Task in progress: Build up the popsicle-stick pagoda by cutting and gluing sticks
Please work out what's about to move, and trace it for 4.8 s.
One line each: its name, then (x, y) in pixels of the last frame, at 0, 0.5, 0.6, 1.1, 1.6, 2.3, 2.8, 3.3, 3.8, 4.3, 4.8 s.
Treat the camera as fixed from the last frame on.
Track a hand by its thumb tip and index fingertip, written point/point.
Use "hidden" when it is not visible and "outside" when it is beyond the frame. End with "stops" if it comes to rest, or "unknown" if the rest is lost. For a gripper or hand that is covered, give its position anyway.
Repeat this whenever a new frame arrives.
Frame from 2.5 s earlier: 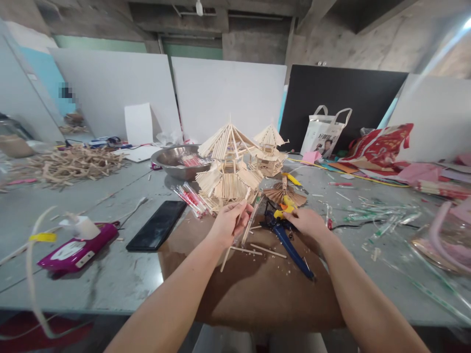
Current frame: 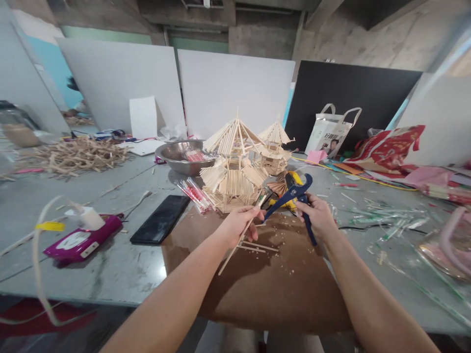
blue-handled cutters: (296, 199) (296, 196) (293, 195) (295, 196) (303, 200) (298, 207) (277, 214) stops
long wooden stick: (242, 235) (243, 237) (245, 238) (252, 245) (257, 250) (248, 212) (253, 218) (251, 221) stops
left hand: (262, 208)/(261, 220) (267, 212)/(264, 224) (269, 214)/(266, 226) (277, 218)/(273, 230) (281, 222)/(277, 235) (254, 200)/(254, 212) (263, 213)/(263, 224) (263, 218)/(271, 218) stops
right hand: (295, 203)/(297, 201) (299, 199)/(298, 197) (297, 197)/(294, 192) (293, 202)/(305, 188) (293, 205)/(304, 193) (295, 216)/(295, 191) (284, 229)/(273, 205) (281, 229)/(272, 209) (281, 229)/(272, 210) (280, 229)/(272, 213) (279, 229)/(273, 214)

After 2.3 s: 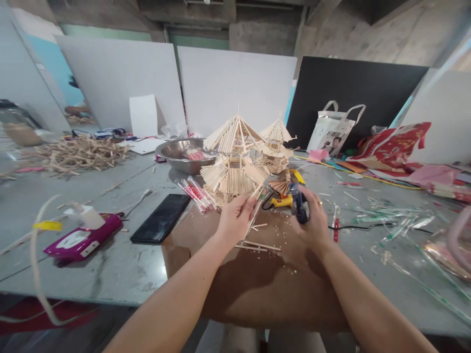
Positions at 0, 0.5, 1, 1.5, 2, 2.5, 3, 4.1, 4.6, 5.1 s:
blue-handled cutters: (300, 206) (279, 213) (277, 215) (276, 216) (275, 215) (276, 215) (276, 213) (277, 214) stops
long wooden stick: (249, 211) (254, 217) (251, 220) (251, 220) (251, 221) (251, 221) (250, 222) (255, 221) (254, 223) (256, 225)
left hand: (255, 199)/(255, 211) (265, 212)/(264, 223) (264, 217)/(272, 217) (266, 216)/(271, 220) (267, 216)/(271, 218) (267, 215)/(270, 219) (266, 214)/(270, 214) (270, 214)/(270, 217) (270, 216)/(271, 224) (275, 220)/(270, 232)
right hand: (297, 215)/(297, 189) (286, 228)/(275, 203) (282, 228)/(274, 208) (282, 228)/(274, 209) (281, 228)/(273, 212) (281, 229)/(274, 213) (280, 226)/(276, 212) (281, 227)/(276, 215) (281, 228)/(274, 211) (282, 229)/(272, 209)

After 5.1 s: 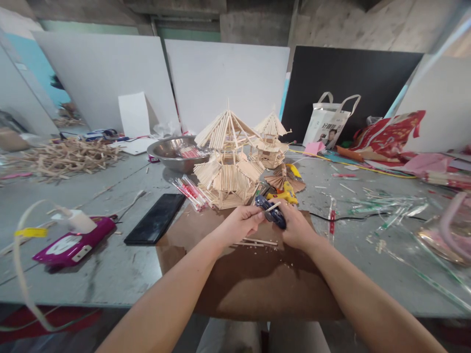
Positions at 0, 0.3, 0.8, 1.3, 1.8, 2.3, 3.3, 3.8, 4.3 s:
blue-handled cutters: (272, 213) (271, 215) (271, 215) (270, 210) (272, 214) (272, 218) (273, 212) (274, 216) (280, 229)
long wooden stick: (250, 222) (249, 223) (246, 223) (247, 218) (249, 223) (245, 226) (251, 222) (246, 219) (238, 225)
left hand: (268, 215)/(264, 228) (266, 216)/(264, 230) (264, 215)/(263, 227) (263, 212)/(267, 218) (266, 217)/(261, 230) (263, 220)/(264, 234) (267, 215)/(263, 230) (265, 213)/(260, 225) (269, 221)/(259, 230)
right hand: (277, 224)/(267, 205) (276, 225)/(268, 207) (276, 227)/(268, 213) (275, 222)/(269, 208) (275, 226)/(267, 208) (275, 229)/(267, 213) (277, 226)/(266, 204) (272, 230)/(272, 212) (271, 216)/(273, 227)

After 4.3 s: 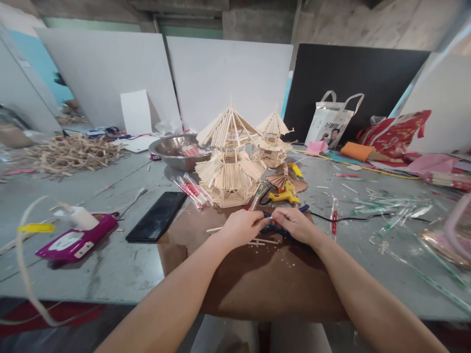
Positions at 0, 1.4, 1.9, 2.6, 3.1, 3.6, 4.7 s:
long wooden stick: (239, 225) (237, 225) (241, 228) (243, 234) stops
short wooden stick piece: hidden (277, 208) (286, 204) (272, 209) (208, 159) (210, 151) (213, 153)
left hand: (270, 220)/(261, 229) (269, 216)/(260, 226) (269, 218)/(271, 213) (274, 212)/(271, 217) (209, 152)/(210, 162) (211, 144)/(210, 154) (211, 145)/(210, 151)
right hand: (273, 216)/(275, 226) (280, 203)/(281, 219) (285, 197)/(282, 201) (275, 206)/(272, 204) (272, 207)/(270, 213) (270, 210)/(269, 216) (269, 212)/(268, 218)

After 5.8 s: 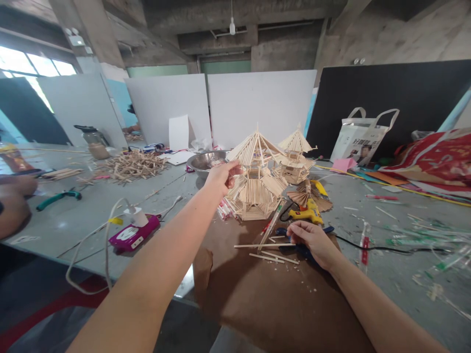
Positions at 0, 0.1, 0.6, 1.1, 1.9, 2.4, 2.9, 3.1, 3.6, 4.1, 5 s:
yellow hot glue gun: (308, 213) (308, 213) (308, 213) (308, 213) (308, 213) (301, 208) (300, 199) (311, 190) (285, 144) (265, 145) (234, 147)
short wooden stick piece: (241, 168) (242, 168) (240, 166) (233, 173) (283, 221) (284, 224) (284, 224) (278, 216) (265, 206) (267, 207) (262, 205)
small brown conical stick roof: (302, 197) (302, 197) (302, 197) (302, 197) (302, 197) (302, 197) (296, 193) (293, 190) (286, 185) (286, 197) (286, 197)
left hand: (240, 160)/(239, 166) (239, 160)/(238, 166) (239, 162)/(239, 166) (235, 174)/(235, 179) (282, 223)/(280, 232) (282, 227)/(282, 234) (281, 227)/(282, 233) (275, 220)/(277, 227) (263, 210)/(266, 215) stops
right hand: (291, 226)/(289, 233) (291, 226)/(289, 233) (291, 226)/(290, 233) (313, 211)/(311, 214) (309, 223)/(309, 228) (302, 201)/(304, 213) (305, 200)/(306, 202) (311, 195)/(315, 197) (296, 161)/(296, 159) unknown

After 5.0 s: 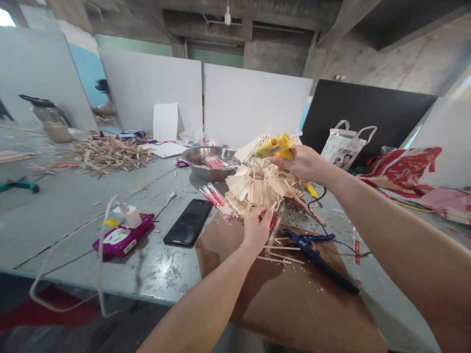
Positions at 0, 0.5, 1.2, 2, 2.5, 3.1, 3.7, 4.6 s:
yellow hot glue gun: (279, 147) (274, 148) (281, 145) (304, 201) (301, 204) (302, 200) (306, 197) (326, 211)
short wooden stick piece: (273, 206) (272, 206) (269, 203) (265, 199) (264, 200) (265, 199) (267, 200) (245, 165)
left hand: (273, 211)/(274, 217) (272, 211)/(274, 216) (269, 206)/(270, 214) (266, 203)/(266, 208) (265, 203)/(265, 207) (266, 204)/(266, 208) (268, 204)/(267, 209) (248, 164)/(249, 171)
right hand: (272, 161)/(276, 165) (269, 162)/(275, 164) (274, 159)/(280, 165) (298, 215)/(301, 219) (294, 218)/(293, 215) (296, 216)/(300, 219) (298, 209)/(302, 217) (329, 215)/(316, 221)

